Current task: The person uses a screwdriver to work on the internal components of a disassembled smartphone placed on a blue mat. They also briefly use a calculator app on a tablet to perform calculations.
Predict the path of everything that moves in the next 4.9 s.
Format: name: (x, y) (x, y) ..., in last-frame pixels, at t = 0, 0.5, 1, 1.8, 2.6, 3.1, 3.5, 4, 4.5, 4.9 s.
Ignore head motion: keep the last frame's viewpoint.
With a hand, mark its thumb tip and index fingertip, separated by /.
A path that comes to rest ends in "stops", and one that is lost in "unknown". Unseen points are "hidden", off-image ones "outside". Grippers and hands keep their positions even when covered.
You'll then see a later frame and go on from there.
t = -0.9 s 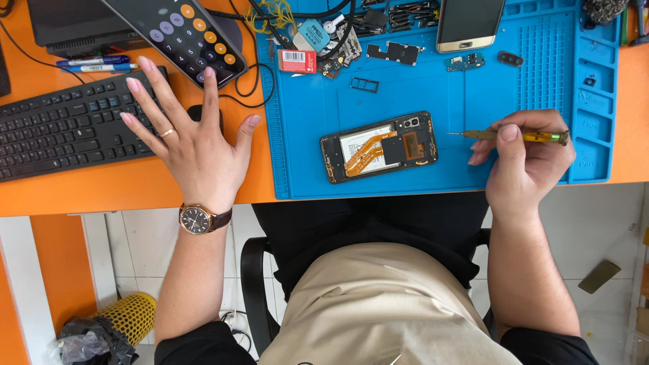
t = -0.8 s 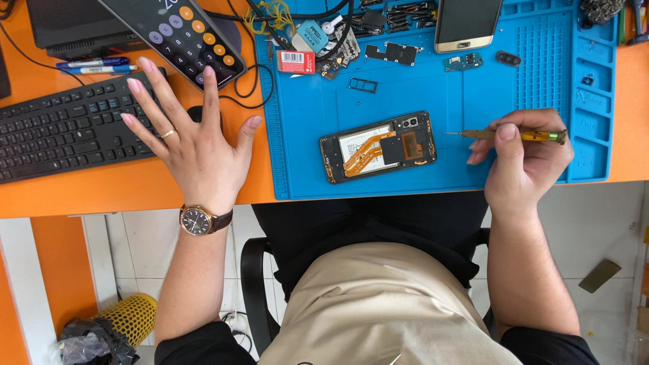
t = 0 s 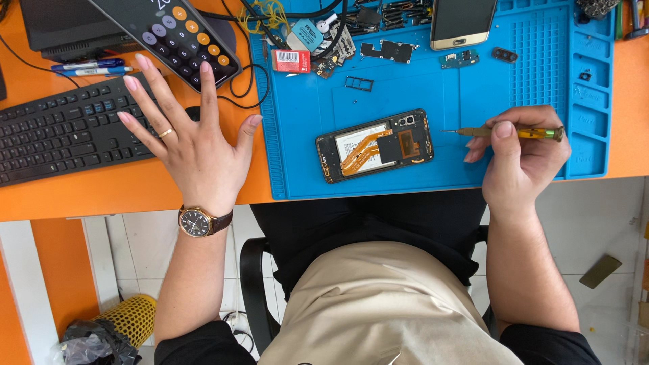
yellow-handled precision screwdriver: (507, 133) (507, 133) (505, 132) (504, 133) (504, 134) (509, 131) (387, 90) (381, 157) (377, 167) (378, 171)
left hand: (261, 107)/(205, 59) (255, 80)/(190, 32) (250, 102)/(178, 60) (249, 118)/(202, 71) (294, 136)/(236, 74) (366, 178)/(358, 133) (363, 175)/(356, 144) (343, 171)/(333, 151) (340, 167)/(337, 162) (343, 169)/(338, 164)
right hand: (502, 122)/(495, 124) (503, 123)/(496, 124) (502, 121)/(496, 125) (501, 124)/(496, 126) (500, 124)/(495, 126) (506, 122)/(502, 118) (370, 97)/(377, 88) (377, 158)/(371, 153) (375, 166)/(378, 159) (374, 173)/(377, 164)

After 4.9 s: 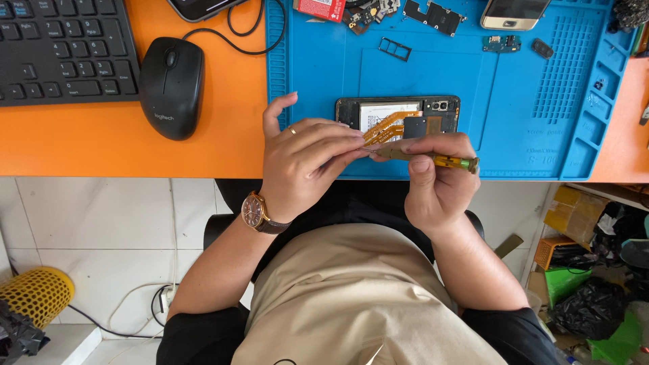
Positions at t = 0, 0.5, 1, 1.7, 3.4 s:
yellow-handled precision screwdriver: (421, 157) (418, 159) (429, 161) (519, 143) (520, 91)
left hand: (366, 148)/(363, 142) (367, 148)/(364, 144) (351, 129)/(349, 125) (330, 135)/(330, 144) (458, 47)/(463, 40)
right hand: (423, 160)/(413, 147) (419, 161)/(411, 149) (426, 162)/(419, 150) (523, 140)/(505, 134) (482, 112)/(487, 75)

